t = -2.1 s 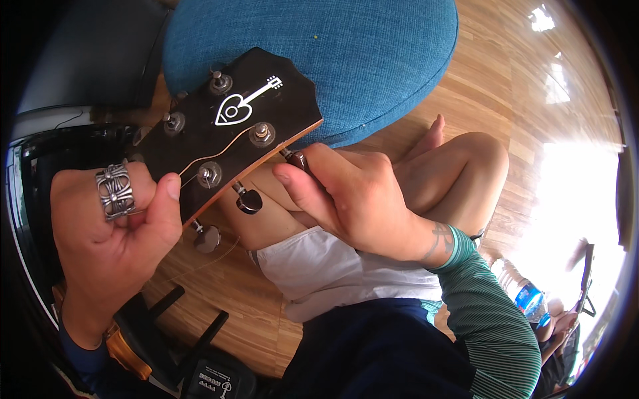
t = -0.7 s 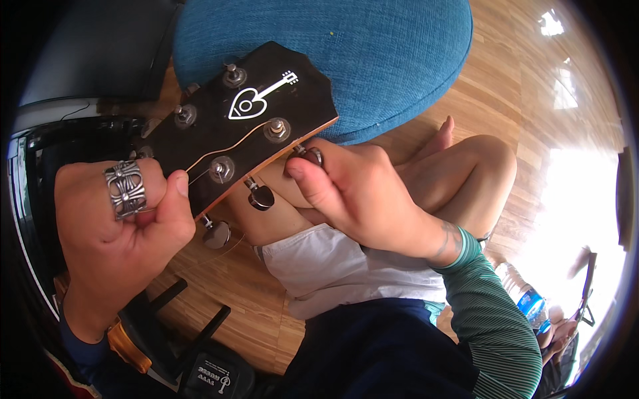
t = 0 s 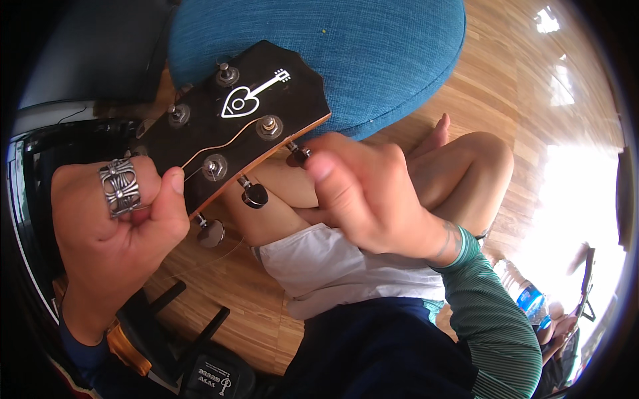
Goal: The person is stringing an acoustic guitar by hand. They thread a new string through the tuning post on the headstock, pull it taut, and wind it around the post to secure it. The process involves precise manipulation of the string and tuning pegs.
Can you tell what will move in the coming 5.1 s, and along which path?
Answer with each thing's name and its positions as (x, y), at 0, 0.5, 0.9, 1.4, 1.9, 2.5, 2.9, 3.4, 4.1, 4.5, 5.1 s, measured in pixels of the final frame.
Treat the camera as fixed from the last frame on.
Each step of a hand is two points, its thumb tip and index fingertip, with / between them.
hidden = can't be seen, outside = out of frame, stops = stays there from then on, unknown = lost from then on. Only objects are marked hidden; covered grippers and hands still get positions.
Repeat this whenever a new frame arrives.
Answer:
bronze guitar string: (207, 150) (207, 149) (210, 149) (199, 166) (219, 147) (215, 149) (216, 149) (216, 149) (218, 146) (216, 134) (216, 136)
chrome tuning peg: (299, 157) (303, 155) (306, 155) (325, 146) (316, 149) (302, 158) (303, 156) (303, 157) (300, 151) (301, 157) (298, 150)
left hand: (170, 174)/(139, 221) (170, 175)/(139, 219) (175, 169)/(139, 220) (197, 167)/(154, 208) (190, 166)/(154, 204) (179, 175)/(149, 215) (179, 175)/(148, 213) (181, 172)/(146, 215) (185, 169)/(149, 216) (180, 149)/(167, 171) (175, 138)/(150, 182)
right hand: (303, 163)/(314, 177) (293, 165)/(313, 165) (295, 166)/(320, 182) (332, 129)/(310, 154) (304, 158)/(315, 161) (306, 138)/(305, 200) (295, 164)/(301, 177) (295, 164)/(307, 191) (304, 140)/(314, 218) (286, 175)/(310, 186) (310, 141)/(309, 202)

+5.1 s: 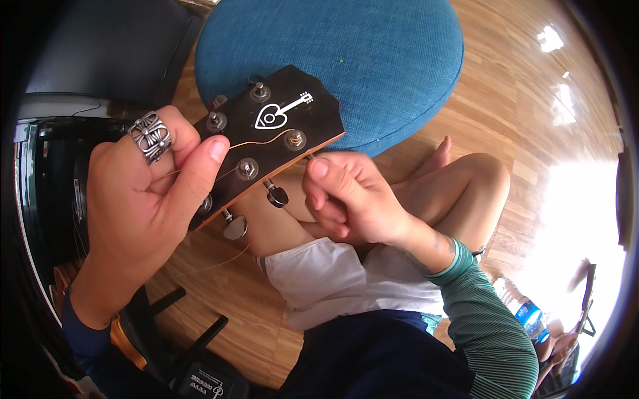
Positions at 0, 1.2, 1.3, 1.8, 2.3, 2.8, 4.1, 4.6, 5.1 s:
bronze guitar string: (248, 143) (243, 150) (242, 150) (246, 150) (257, 154) (254, 155) (245, 158) (239, 167) (245, 157)
chrome tuning peg: (313, 162) (319, 168) (318, 168) (308, 171) (319, 170) (319, 167) (306, 174) (306, 178) (315, 174)
left hand: (211, 140)/(185, 175) (206, 156)/(174, 194) (205, 156)/(174, 195) (213, 162)/(183, 193) (225, 167)/(196, 190) (233, 169)/(200, 186) (229, 176)/(191, 198) (221, 170)/(192, 193) (212, 161)/(186, 196)
right hand: (324, 154)/(320, 209) (314, 171)/(317, 206) (314, 171)/(318, 202) (298, 178)/(301, 212) (310, 177)/(325, 191) (310, 172)/(307, 185) (312, 193)/(327, 176) (312, 186)/(321, 166) (309, 181)/(321, 167)

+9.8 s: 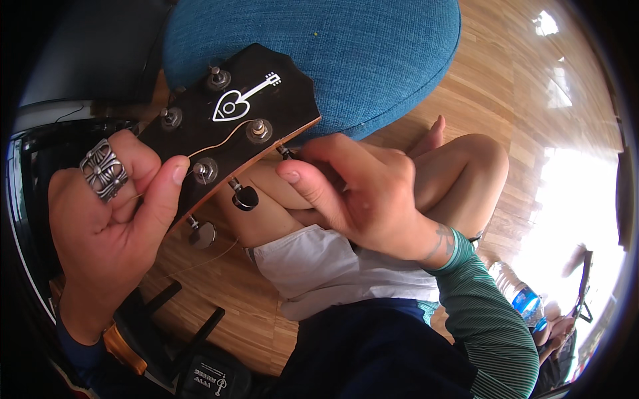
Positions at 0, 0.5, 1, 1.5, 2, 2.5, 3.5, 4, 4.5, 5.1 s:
right hand: (283, 176)/(314, 169) (292, 176)/(303, 153) (282, 176)/(311, 179) (268, 177)/(306, 177) (303, 127)/(307, 191) (304, 139)/(310, 224) (293, 149)/(303, 201) (279, 176)/(306, 179) (277, 175)/(300, 198) (296, 146)/(300, 205)

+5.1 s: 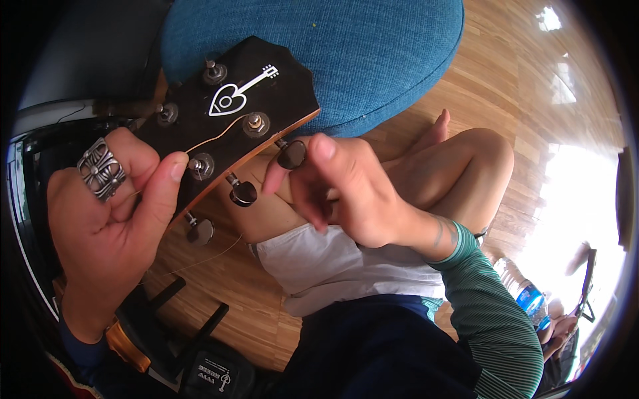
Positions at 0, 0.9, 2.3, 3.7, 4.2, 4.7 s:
right hand: (299, 140)/(303, 200) (301, 134)/(299, 210) (286, 148)/(279, 197) (286, 160)/(305, 174) (288, 157)/(305, 183) (280, 162)/(293, 189)

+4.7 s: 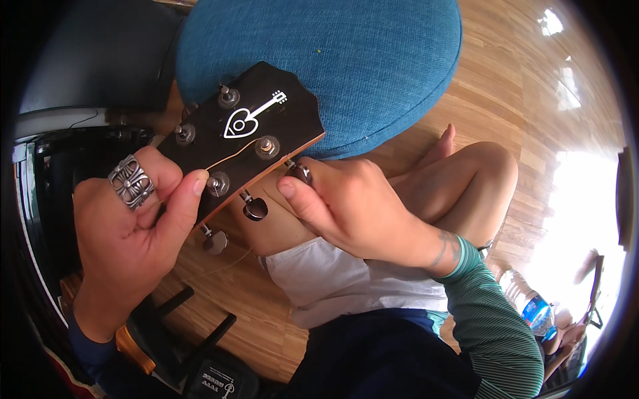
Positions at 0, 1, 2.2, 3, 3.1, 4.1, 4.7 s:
bronze guitar string: (223, 161) (223, 158) (227, 157) (213, 160) (215, 158) (210, 171) (212, 173)
chrome tuning peg: (300, 174) (300, 170) (300, 169) (319, 159) (321, 158) (305, 172) (296, 170)
left hand: (193, 172)/(175, 201) (191, 171)/(173, 200) (196, 171)/(177, 200) (180, 156)/(146, 205) (181, 156)/(145, 206) (169, 175)/(140, 223) (170, 182)/(139, 230)
right hand: (288, 180)/(300, 204) (290, 186)/(320, 183) (300, 186)/(306, 192) (300, 169)/(327, 172) (299, 170)/(326, 172) (292, 183)/(308, 200) (297, 160)/(316, 211)

